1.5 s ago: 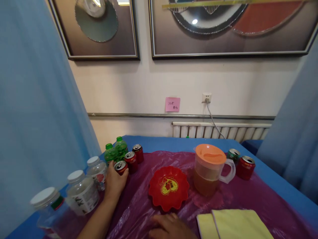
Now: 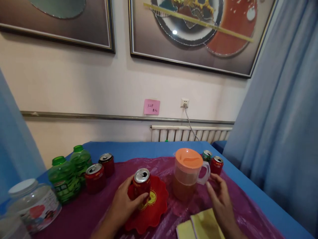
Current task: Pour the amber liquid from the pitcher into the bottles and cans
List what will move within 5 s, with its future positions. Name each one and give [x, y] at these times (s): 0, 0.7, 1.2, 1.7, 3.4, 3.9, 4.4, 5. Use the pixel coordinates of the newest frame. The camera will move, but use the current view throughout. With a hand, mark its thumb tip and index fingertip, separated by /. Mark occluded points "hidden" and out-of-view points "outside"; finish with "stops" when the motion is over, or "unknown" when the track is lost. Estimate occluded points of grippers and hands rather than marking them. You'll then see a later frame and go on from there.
red drink can: [142, 184] [143, 190] [146, 192] [146, 194] stops
clear pitcher with orange lid: [187, 175] [184, 178] [181, 180] [177, 181] [176, 185] stops
left hand: [144, 192]/[139, 175] [145, 202]/[142, 182] [147, 208]/[144, 184] [148, 211]/[146, 186] [148, 214]/[147, 188] stops

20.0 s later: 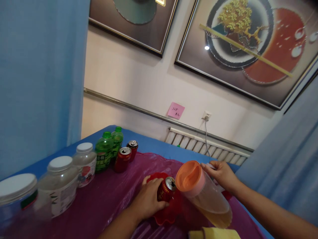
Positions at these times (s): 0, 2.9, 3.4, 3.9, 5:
clear pitcher with orange lid: [203, 193] [204, 194] [202, 194] [198, 179] [205, 181]
left hand: [167, 208]/[169, 185] [167, 208]/[169, 185] [167, 208]/[169, 183] [164, 198]/[165, 176] [166, 199]/[166, 178]
right hand: [201, 164]/[214, 173] [201, 166]/[215, 176] [201, 166]/[213, 177] [217, 164]/[219, 178] [170, 205]/[177, 181]

